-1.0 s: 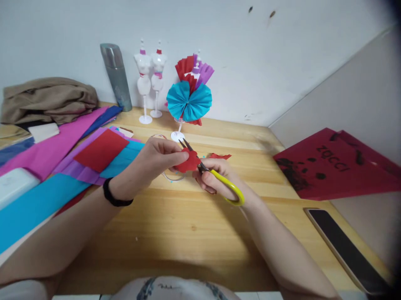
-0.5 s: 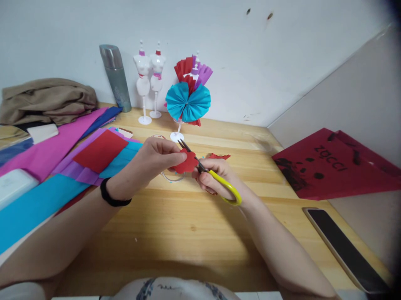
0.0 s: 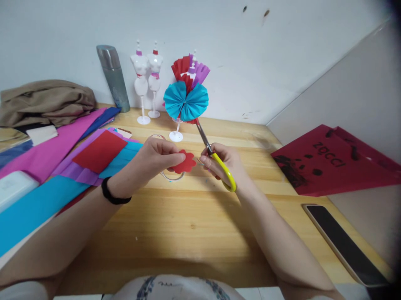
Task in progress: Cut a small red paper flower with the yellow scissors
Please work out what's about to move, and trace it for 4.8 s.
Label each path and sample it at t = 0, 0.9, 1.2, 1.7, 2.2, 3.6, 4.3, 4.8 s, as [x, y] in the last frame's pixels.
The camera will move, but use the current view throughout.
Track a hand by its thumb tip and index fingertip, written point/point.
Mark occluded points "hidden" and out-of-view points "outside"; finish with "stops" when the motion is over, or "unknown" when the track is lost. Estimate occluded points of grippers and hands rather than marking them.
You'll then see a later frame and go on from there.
yellow-handled scissors: [212, 154] [213, 155] [210, 156] [199, 167] [196, 168] [196, 168] [218, 153] [210, 161]
small red paper flower: [184, 162] [189, 163] [187, 164] [182, 158] [181, 160] [180, 160] [185, 166] [186, 172]
left hand: [189, 158]/[172, 169] [198, 167]/[189, 171] [199, 161]/[189, 166] [192, 155]/[186, 161] [191, 158]/[185, 161] [189, 157]/[183, 160] [194, 167]/[188, 171] [192, 174]/[187, 179]
right hand: [194, 156]/[204, 157] [192, 162]/[199, 152] [187, 163]/[197, 154] [194, 170]/[188, 174] [187, 173]/[188, 176] [182, 173]/[191, 178] [194, 159]/[202, 151] [185, 168]/[195, 157]

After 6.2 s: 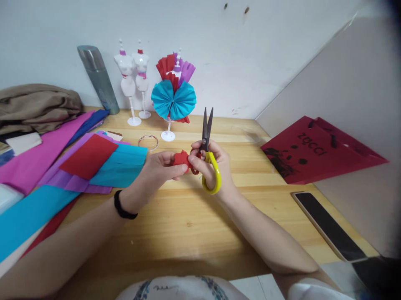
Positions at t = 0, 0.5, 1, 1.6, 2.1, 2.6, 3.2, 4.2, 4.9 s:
yellow-handled scissors: [206, 151] [201, 154] [204, 151] [195, 160] [187, 167] stops
small red paper flower: [181, 162] [180, 167] [180, 163] [170, 149] [166, 146] [168, 148] stops
left hand: [192, 167]/[188, 167] [186, 169]/[179, 174] [189, 165]/[182, 169] [177, 149]/[172, 154] [174, 146]/[171, 151] [175, 147]/[173, 153] stops
right hand: [183, 157]/[193, 149] [178, 164]/[188, 153] [183, 158]/[192, 149] [187, 162]/[182, 164] [173, 174]/[179, 173] [172, 174]/[177, 172] [172, 173]/[178, 173] [172, 173]/[181, 176] [177, 170]/[182, 176]

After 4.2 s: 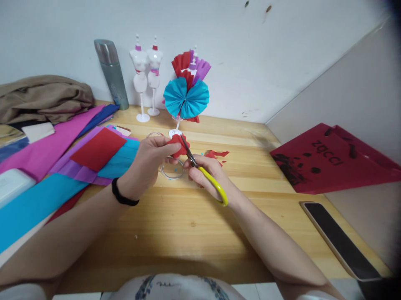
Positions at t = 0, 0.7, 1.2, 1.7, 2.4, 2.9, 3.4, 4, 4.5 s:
small red paper flower: [179, 146] [179, 147] [180, 147] [182, 148] [183, 150] [185, 151] [186, 152] [189, 154] [190, 154]
left hand: [186, 146]/[181, 151] [189, 146]/[182, 149] [189, 145]/[182, 148] [190, 147]/[184, 153] [191, 149]/[188, 153] [191, 152]/[190, 156] [193, 153]/[189, 162] [193, 151]/[187, 154] [194, 153]/[189, 157]
right hand: [182, 170]/[189, 175] [188, 168]/[190, 174] [190, 169]/[188, 173] [193, 167]/[187, 171] [193, 166]/[189, 171] [194, 165]/[189, 173] [193, 167]/[187, 171] [194, 169]/[185, 173] [193, 170]/[184, 173]

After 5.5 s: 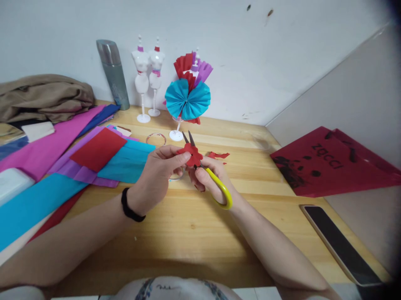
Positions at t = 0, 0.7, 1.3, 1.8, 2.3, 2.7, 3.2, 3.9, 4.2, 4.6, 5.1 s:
yellow-handled scissors: [202, 167] [218, 156] [216, 156] [215, 156] [218, 155] [215, 157] [216, 155] [209, 165] [205, 167] stops
small red paper flower: [191, 156] [188, 157] [192, 164] [190, 165] [193, 162] [191, 169] [190, 163] [183, 152] [183, 154] [182, 156] [182, 158]
left hand: [195, 154]/[189, 157] [192, 155]/[185, 158] [200, 167]/[194, 166] [196, 169]/[193, 172] [201, 167]/[194, 169] [200, 171]/[193, 175] [198, 162]/[193, 165] [191, 156]/[186, 155] [191, 158]/[187, 161] [190, 160]/[187, 164] [190, 161]/[186, 166]
right hand: [194, 170]/[183, 174] [204, 157]/[200, 157] [192, 164]/[198, 152] [193, 163]/[198, 151] [194, 159]/[203, 150] [192, 163]/[200, 151] [193, 161]/[201, 151] [201, 171]/[196, 169] [195, 175]/[197, 175] [193, 175]/[194, 177] [195, 179]/[192, 179]

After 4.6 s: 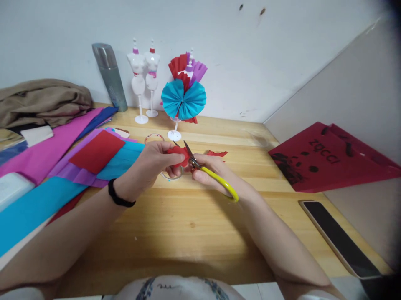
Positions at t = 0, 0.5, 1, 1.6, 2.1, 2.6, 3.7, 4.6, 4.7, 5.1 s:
yellow-handled scissors: [200, 167] [200, 168] [200, 168] [208, 160] [207, 163] [214, 154] [215, 152] [209, 156] stops
small red paper flower: [179, 156] [179, 157] [180, 158] [180, 159] [184, 171] [189, 162] [192, 158] [187, 161] stops
left hand: [187, 159]/[184, 163] [186, 160]/[183, 166] [187, 160]/[184, 165] [187, 162]/[182, 169] [190, 177]/[188, 180] [196, 176]/[193, 171] [195, 147]/[186, 162] [193, 160]/[188, 167] [192, 161]/[187, 167] [195, 165]/[188, 168]
right hand: [189, 174]/[191, 176] [191, 177]/[189, 178] [191, 176]/[189, 177] [197, 165]/[191, 163] [183, 174]/[189, 157] [192, 161]/[196, 149] [194, 158]/[198, 148] [187, 161]/[193, 151] stops

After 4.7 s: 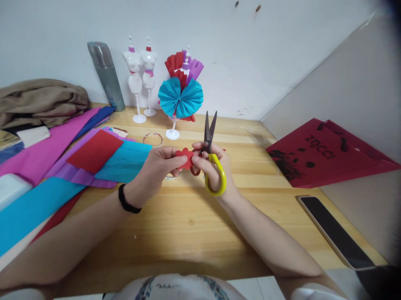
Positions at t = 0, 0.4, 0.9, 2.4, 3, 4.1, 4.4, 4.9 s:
yellow-handled scissors: [208, 152] [208, 152] [206, 154] [194, 164] stops
small red paper flower: [185, 158] [184, 160] [183, 158] [176, 154] stops
left hand: [190, 158]/[185, 165] [192, 162]/[186, 166] [190, 157]/[185, 161] [182, 155]/[180, 158] [183, 156]/[182, 158] [183, 156]/[180, 159] stops
right hand: [187, 157]/[193, 147] [187, 157]/[193, 147] [191, 156]/[189, 152] [185, 168]/[186, 171] [181, 168]/[186, 171] [181, 167]/[188, 173] stops

